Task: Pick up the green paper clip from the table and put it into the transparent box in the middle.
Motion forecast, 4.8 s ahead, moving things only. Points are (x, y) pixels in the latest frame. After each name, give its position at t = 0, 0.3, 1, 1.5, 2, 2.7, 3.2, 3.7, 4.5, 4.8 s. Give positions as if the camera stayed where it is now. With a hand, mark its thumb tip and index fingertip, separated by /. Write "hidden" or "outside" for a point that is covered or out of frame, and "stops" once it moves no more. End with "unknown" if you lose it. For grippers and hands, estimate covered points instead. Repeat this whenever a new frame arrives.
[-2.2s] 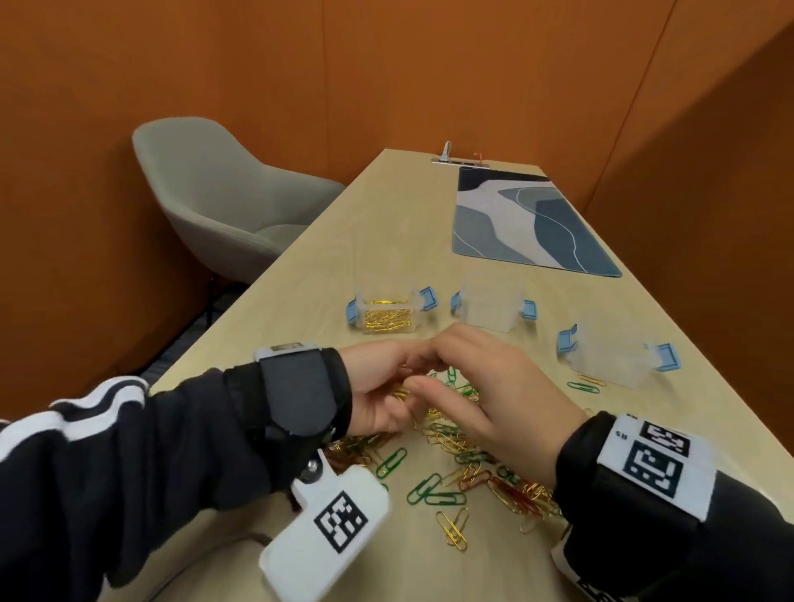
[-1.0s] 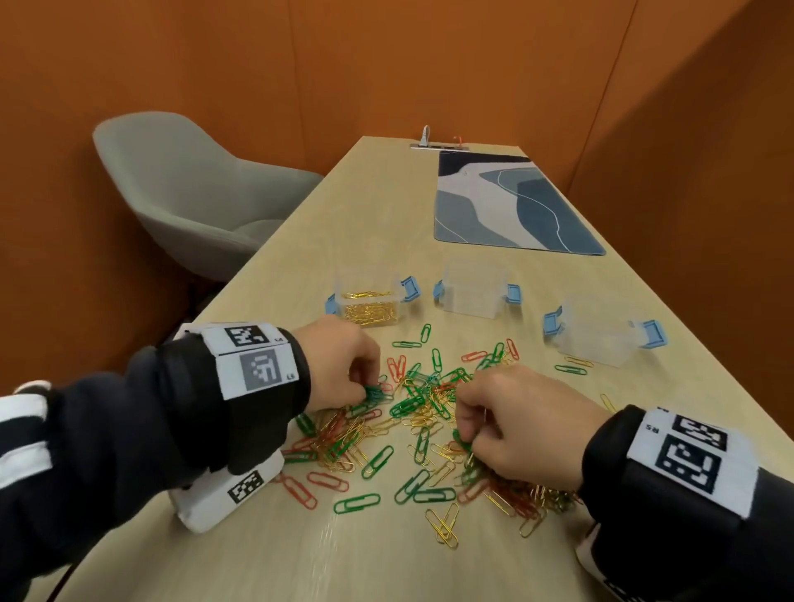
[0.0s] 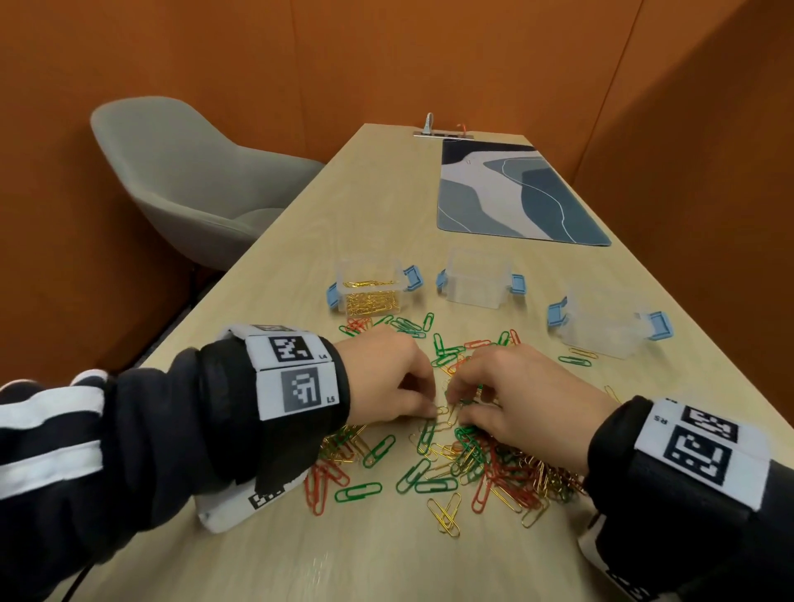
bunch of yellow paper clips: hidden hidden (332, 357) (316, 403) (309, 408) (283, 407) (263, 406) hidden hidden hidden
left hand: (441, 407)/(438, 397) (448, 410)/(450, 400) (352, 351)/(363, 363) (353, 453)/(337, 424) (344, 459)/(339, 427) (332, 442)/(323, 440) (263, 403)/(264, 382) (346, 400)/(342, 386) (330, 406)/(331, 394) (329, 416)/(325, 407)
right hand: (449, 403)/(436, 396) (454, 410)/(441, 393) (422, 423)/(406, 418) (402, 424)/(397, 423) (386, 430)/(376, 426) (342, 465)/(345, 425) (364, 431)/(365, 433) (375, 431)/(366, 434) (353, 396)/(317, 391) (360, 397)/(324, 389)

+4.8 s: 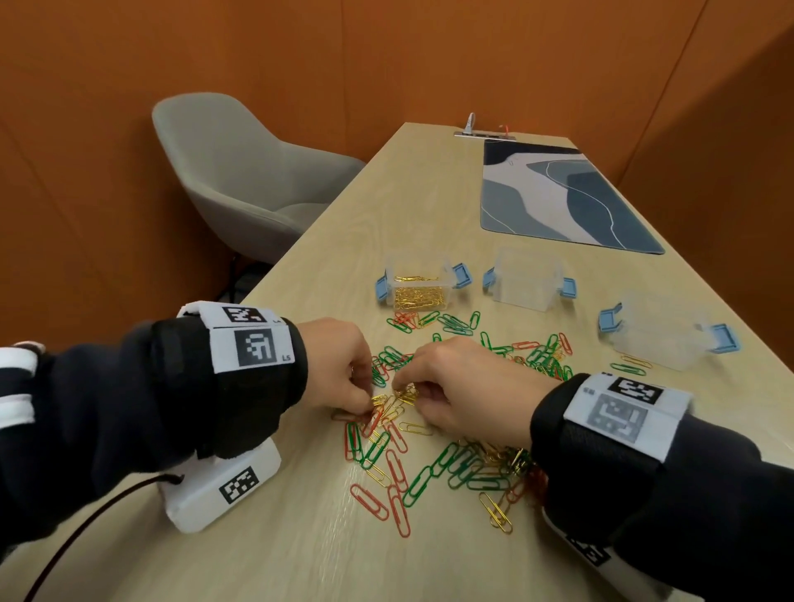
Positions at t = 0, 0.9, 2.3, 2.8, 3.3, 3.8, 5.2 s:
bunch of yellow paper clips: hidden hidden (389, 397) hidden hidden hidden (414, 233)
left hand: (381, 403)/(375, 395) (401, 411)/(391, 388) (392, 381)/(404, 376) (450, 418)/(414, 421) (437, 409)/(439, 393) (440, 420)/(430, 414) (430, 190)/(450, 224)
right hand: (413, 386)/(376, 377) (400, 409)/(386, 379) (431, 376)/(436, 377) (440, 415)/(437, 419) (481, 404)/(470, 396) (466, 442)/(472, 431) (469, 456)/(470, 412)

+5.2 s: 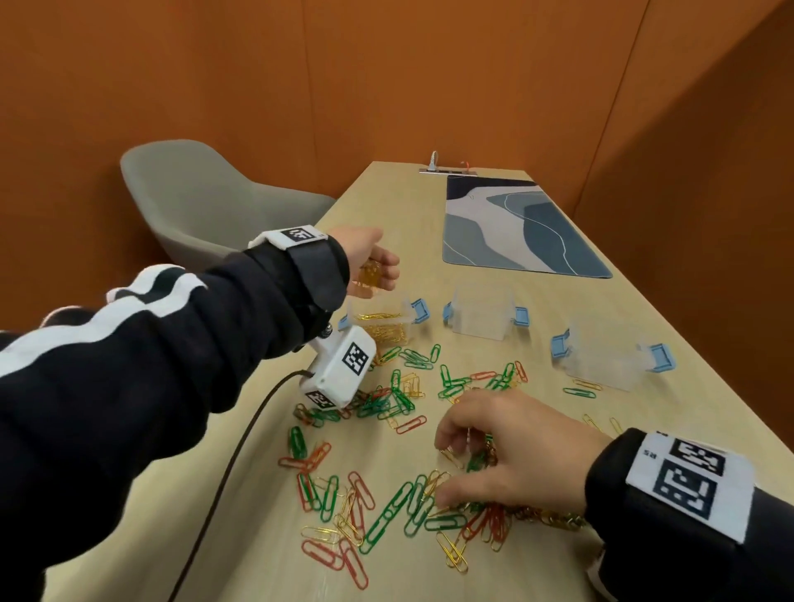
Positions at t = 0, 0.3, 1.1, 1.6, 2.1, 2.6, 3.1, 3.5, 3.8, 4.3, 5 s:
bunch of yellow paper clips: hidden (439, 479) (447, 457) (445, 457) (442, 456) (394, 439) (344, 455) (350, 464) (341, 456) (331, 489) (340, 447)
bunch of yellow paper clips: hidden hidden hidden hidden hidden hidden hidden hidden hidden (299, 526) (270, 470)
left hand: (382, 234)/(401, 265) (389, 367)/(393, 357) (330, 439)/(333, 436) (331, 449)/(349, 434) (338, 457)/(342, 453) (327, 458)/(343, 442) (318, 469)/(321, 464) (305, 486)/(300, 482) (287, 500)/(293, 484) (305, 523)/(302, 514) (293, 464)/(303, 472)
right hand: (421, 495)/(425, 449) (442, 470)/(438, 469) (453, 441)/(431, 447) (438, 465)/(437, 449) (443, 452)/(444, 459) (405, 439)/(398, 443) (336, 452)/(320, 443) (338, 470)/(348, 471) (343, 457)/(347, 464) (322, 498)/(301, 477) (337, 442)/(346, 450)

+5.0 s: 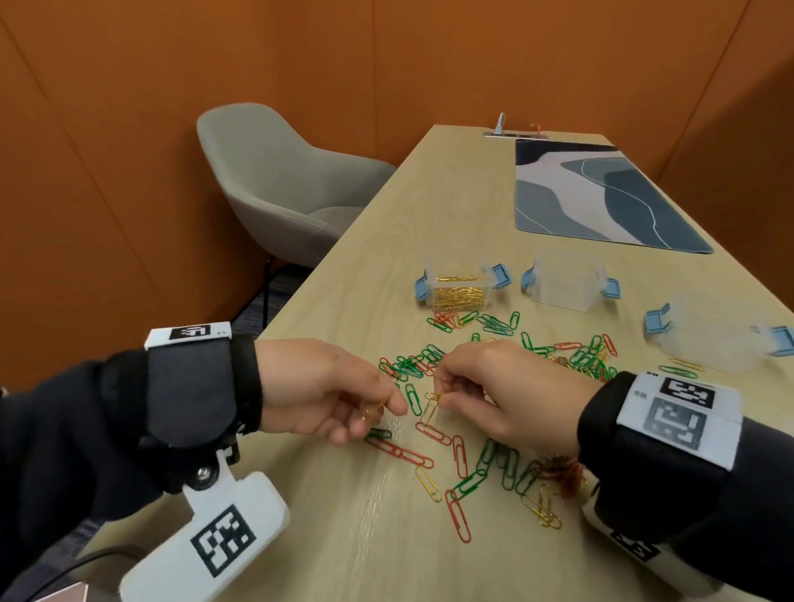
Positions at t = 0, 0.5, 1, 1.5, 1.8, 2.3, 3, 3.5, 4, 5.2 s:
bunch of yellow paper clips: (433, 398) (465, 413) (500, 416) hidden hidden hidden hidden hidden hidden hidden
bunch of yellow paper clips: (372, 411) (421, 436) (445, 479) (458, 368) (465, 315) hidden hidden hidden hidden hidden
small bunch of yellow paper clips: (542, 510) (542, 510) (542, 510) (542, 510) (542, 510) (542, 510) (546, 509) (524, 499) (498, 370) hidden
left hand: (393, 408)/(402, 417) (443, 478)/(452, 467) (439, 468)/(434, 472) (508, 373)/(526, 378) (477, 316)/(480, 312) (499, 294)/(505, 290) (543, 486)/(553, 476) (546, 492)/(539, 489) (516, 374)/(521, 388) (508, 404)/(493, 416)
right hand: (431, 393)/(438, 402) (463, 408)/(464, 416) (499, 414)/(507, 426) (498, 381)/(486, 376) (516, 388)/(506, 381) (518, 423)/(521, 429) (575, 444)/(544, 440) (587, 427)/(549, 419) (578, 434)/(553, 436) (563, 454)/(564, 455)

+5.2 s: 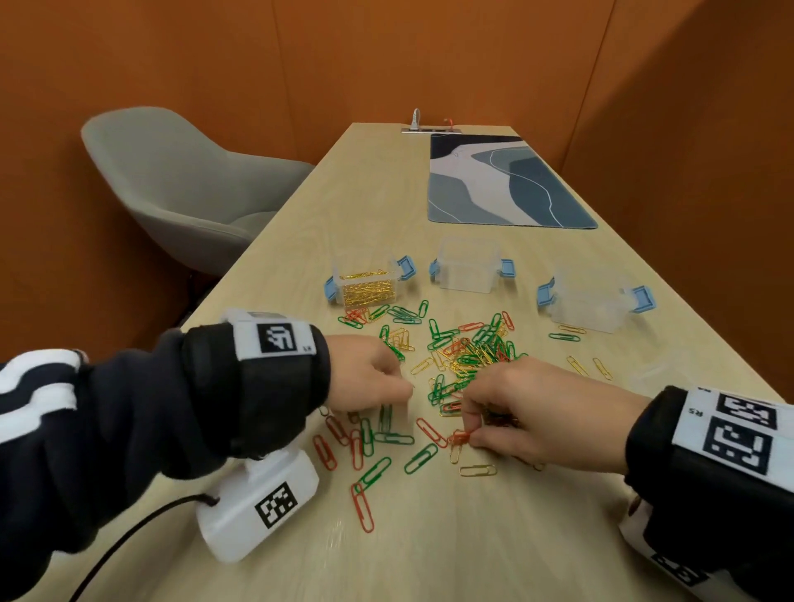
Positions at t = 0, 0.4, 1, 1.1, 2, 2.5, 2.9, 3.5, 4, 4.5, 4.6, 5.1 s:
yellow paper clip: (478, 470) (465, 476) (457, 451) (452, 453) hidden hidden hidden hidden hidden hidden hidden hidden
left hand: (411, 393)/(397, 407) (383, 337)/(353, 343) (384, 369)/(368, 380) (389, 394)/(375, 387) (445, 365)/(463, 372) (382, 217)/(390, 244) (373, 372)/(379, 361) (360, 386)/(355, 385) (384, 343)/(402, 355) (304, 307)/(337, 295) (318, 304)/(347, 304) (379, 314)/(394, 330)
right hand: (459, 432)/(461, 433) (449, 464)/(435, 417) (447, 448)/(436, 427) (450, 448)/(451, 442) (416, 385)/(421, 381) (476, 366)/(459, 350) (454, 411)/(450, 404) (450, 380)/(433, 369) (433, 392)/(442, 401) (417, 354)/(389, 352) (419, 353)/(396, 360) (438, 345)/(416, 361)

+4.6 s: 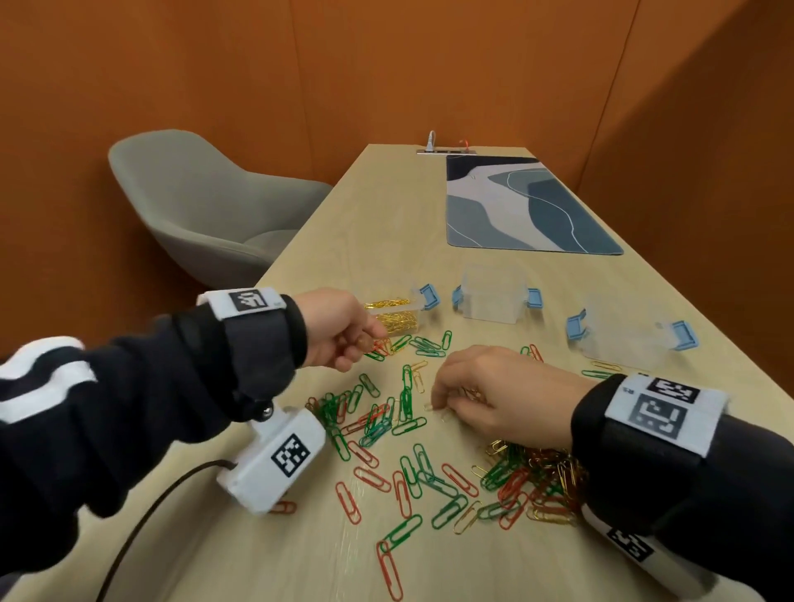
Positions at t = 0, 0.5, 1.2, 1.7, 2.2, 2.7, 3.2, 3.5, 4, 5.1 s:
bunch of yellow paper clips: hidden (452, 417) (446, 415) (459, 420) (459, 420) (450, 421) (434, 410) (440, 418) (440, 414) hidden
left hand: (340, 337)/(371, 337) (403, 346)/(418, 364) (392, 331)/(394, 340) (393, 350)/(403, 341) (392, 377)/(392, 374) (399, 383)/(414, 371) (385, 386)/(380, 382) (398, 375)/(384, 384) (381, 322)/(370, 327) (381, 342)/(358, 343)
right hand: (446, 391)/(421, 396) (466, 382)/(442, 398) (454, 411)/(451, 414) (434, 379)/(418, 367) (442, 379)/(420, 378) (438, 391)/(420, 397) (432, 418)/(436, 409) (442, 411)/(439, 415) (438, 421)/(442, 403) (432, 414)/(435, 421)

